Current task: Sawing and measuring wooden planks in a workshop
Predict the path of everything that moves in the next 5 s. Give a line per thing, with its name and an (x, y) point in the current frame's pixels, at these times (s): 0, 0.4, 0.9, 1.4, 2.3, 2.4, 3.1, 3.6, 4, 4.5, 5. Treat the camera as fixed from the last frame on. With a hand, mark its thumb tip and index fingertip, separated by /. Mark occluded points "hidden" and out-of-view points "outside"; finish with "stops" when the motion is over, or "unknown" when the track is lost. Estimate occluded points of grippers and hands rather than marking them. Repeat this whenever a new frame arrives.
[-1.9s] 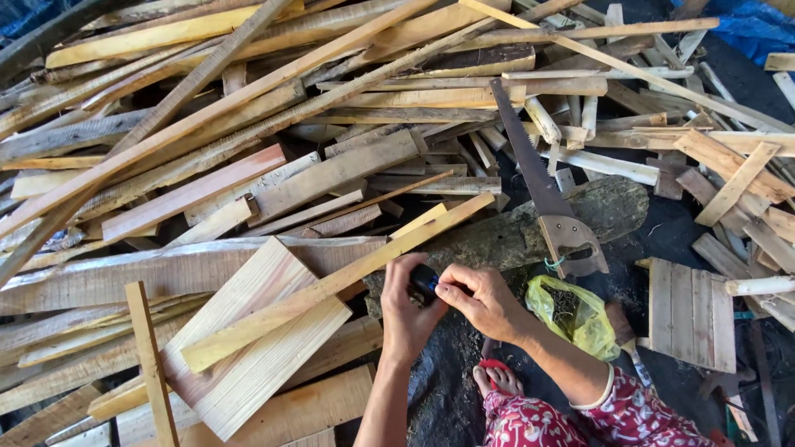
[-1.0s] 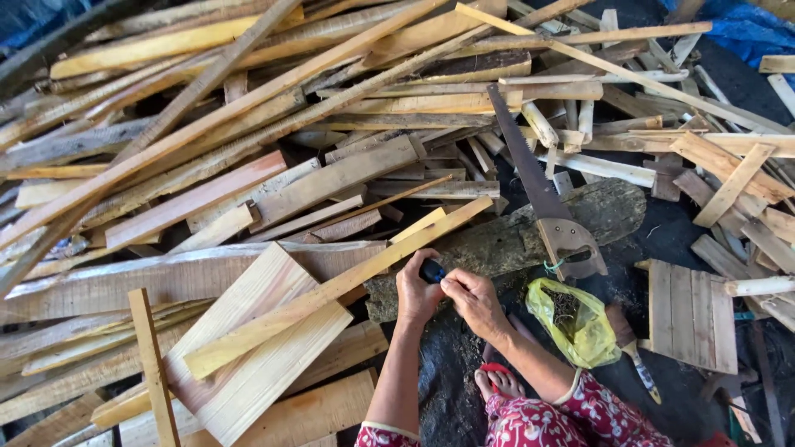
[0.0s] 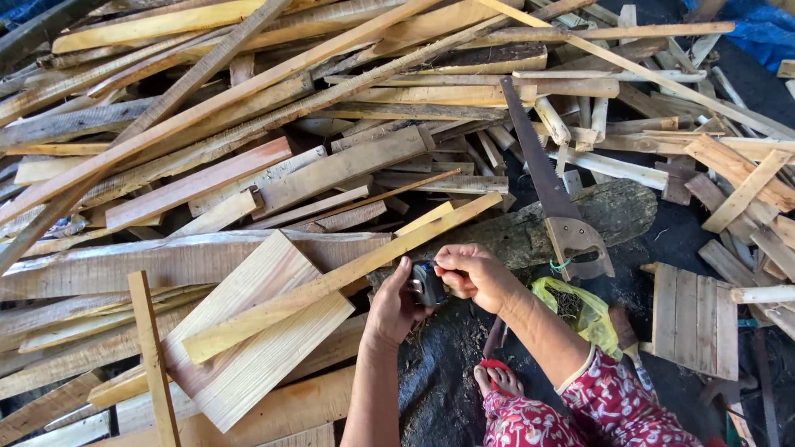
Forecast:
blue and black tape measure: (426, 284) (426, 284) (423, 273) (420, 284) (414, 287) (401, 292) (450, 303) (474, 337) (455, 376) (455, 356) (433, 337)
left hand: (402, 257)/(421, 269) (402, 258)/(430, 259) (419, 290)/(417, 252) (440, 297)/(418, 264) (445, 311)/(426, 280) (433, 310)/(413, 280) (470, 325)/(455, 287) (489, 352)/(482, 319) (468, 386)/(453, 366) (452, 359)/(444, 340) (441, 361)/(433, 322)
right hand: (439, 258)/(441, 270) (437, 269)/(440, 267) (444, 266)/(433, 251) (446, 270)/(445, 264) (491, 296)/(497, 305) (506, 291)/(512, 301) (476, 300)/(487, 313) (509, 334)/(521, 350) (474, 368)/(484, 382) (464, 349)/(475, 364) (465, 351)/(468, 350)

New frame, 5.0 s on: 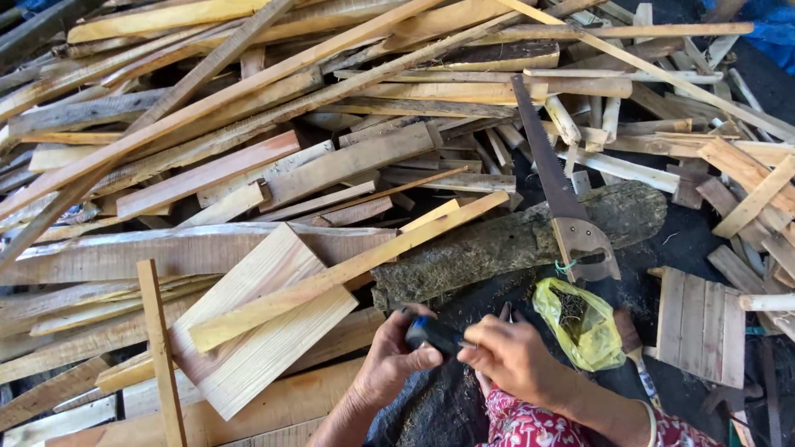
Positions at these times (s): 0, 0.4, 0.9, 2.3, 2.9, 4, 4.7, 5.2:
blue and black tape measure: (434, 335) (434, 344) (436, 351) (438, 357) (425, 371) (420, 358) (426, 359) (433, 354)
left hand: (441, 360)/(434, 320) (448, 379)/(436, 324) (458, 369)/(442, 329) (455, 377)/(449, 339) (430, 338)/(435, 331) (424, 333)/(423, 326) (432, 341)/(442, 330) (450, 387)/(450, 350)
right hand: (465, 350)/(467, 349) (464, 346)/(472, 359) (454, 348)/(457, 361) (458, 354)/(462, 367) (441, 347)/(426, 322) (446, 343)/(445, 339) (462, 350)/(475, 345) (473, 362)/(485, 354)

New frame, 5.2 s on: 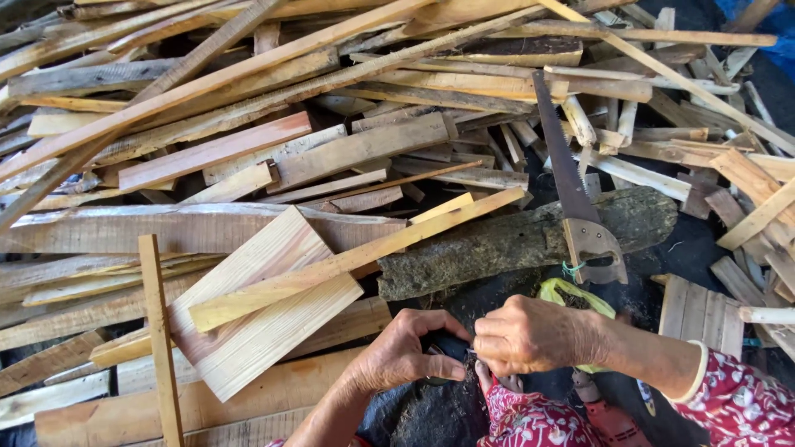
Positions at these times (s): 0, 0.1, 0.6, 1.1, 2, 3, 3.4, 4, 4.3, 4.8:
blue and black tape measure: (447, 346) (451, 345) (349, 295) (344, 301) (354, 306) (356, 301) (335, 295) (336, 287) (334, 288) (329, 288)
left hand: (464, 379)/(464, 344) (468, 381)/(469, 344) (382, 307)/(378, 282) (364, 305)/(362, 283) (371, 315)/(363, 296) (366, 291)/(369, 279) (344, 281)/(345, 276) (349, 274)/(342, 267) (348, 275)/(339, 267) (342, 276)/(332, 275)
right hand: (486, 356)/(499, 349) (489, 359)/(505, 355) (569, 330)/(565, 331) (653, 269)/(644, 266) (561, 232)/(553, 221) (581, 190)/(577, 196) (532, 186)/(531, 189) (520, 181)/(521, 184) (517, 185)/(518, 190) (518, 186)/(519, 190)

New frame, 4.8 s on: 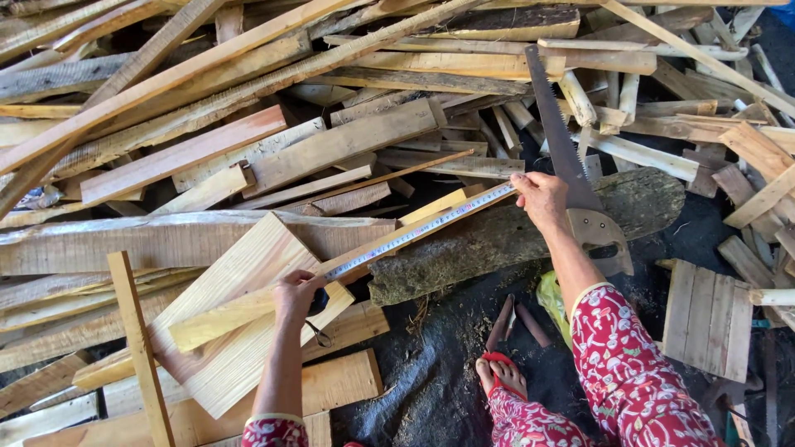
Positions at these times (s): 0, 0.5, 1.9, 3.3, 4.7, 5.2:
left hand: (330, 282)/(320, 280) (333, 275)/(321, 280) (332, 276)/(317, 279) (330, 273)/(320, 279) (436, 429)/(427, 388) unknown
right hand: (513, 176)/(514, 181) (513, 177)/(514, 179) (512, 176)/(512, 187) (534, 323)/(535, 330) (557, 331)/(560, 332) (658, 361)/(658, 358)

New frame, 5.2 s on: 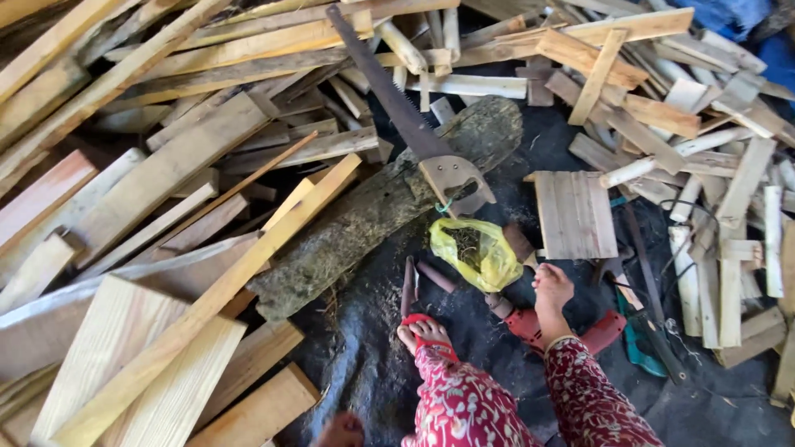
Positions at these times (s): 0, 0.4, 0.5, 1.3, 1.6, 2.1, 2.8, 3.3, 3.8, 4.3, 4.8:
blue and black tape measure: hidden (225, 370) (224, 375) (178, 382) stops
hand saw with wooden handle: (422, 139) (422, 139) (451, 139) (368, 160) (283, 321) (281, 359) (257, 340) (261, 337) (248, 331) (257, 339) (229, 317)
long narrow yellowish plank: (219, 296) (219, 296) (219, 296) (187, 320) (201, 313) (208, 307) (208, 305) (203, 309) (196, 301) stops
right hand: (542, 266)/(542, 264) (463, 212)/(493, 200) (463, 208)/(493, 197) (432, 295)/(444, 291) (347, 410)/(354, 404) (341, 413)/(351, 411) (327, 406)/(333, 404) (330, 399)/(338, 398) (318, 392)/(329, 394) (318, 389)/(329, 391) (299, 377)/(310, 377)

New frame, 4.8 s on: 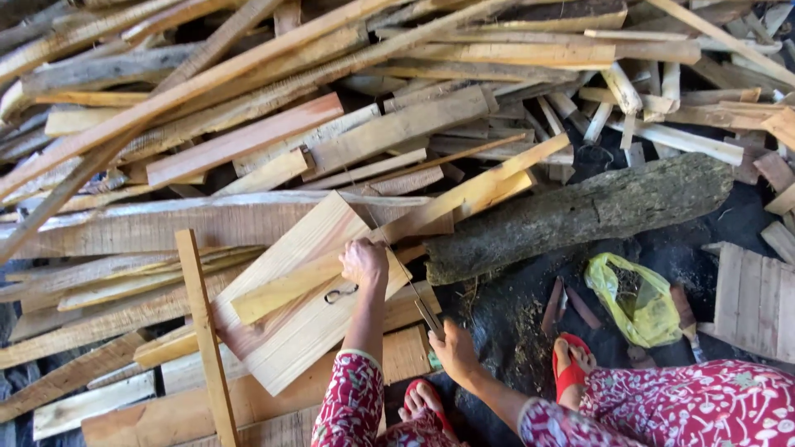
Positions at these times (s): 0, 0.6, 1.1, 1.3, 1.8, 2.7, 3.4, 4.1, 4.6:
hand saw with wooden handle: (395, 261) (411, 286) (387, 248) (403, 273) (401, 266) (390, 247) (391, 246) (392, 244) (398, 256)
long narrow yellowish plank: (401, 227) (399, 230) (399, 229) (398, 227) (399, 226) (394, 222) (390, 220) (387, 219) (384, 218)
left hand: (380, 239)/(375, 251) (380, 239)/(376, 250) (379, 238)/(375, 249) (381, 239)/(375, 248) (379, 240)/(374, 249) (374, 237)/(371, 245) (372, 235)/(363, 235) (371, 240)/(361, 227) (370, 239)/(362, 227)
right hand: (433, 337)/(443, 341) (445, 351)/(454, 354) (433, 330)/(442, 334) (440, 341)/(448, 349) (439, 345)/(450, 350) (430, 323)/(438, 326) (436, 323)/(444, 330) (439, 313)/(442, 309) (436, 314)/(443, 316)

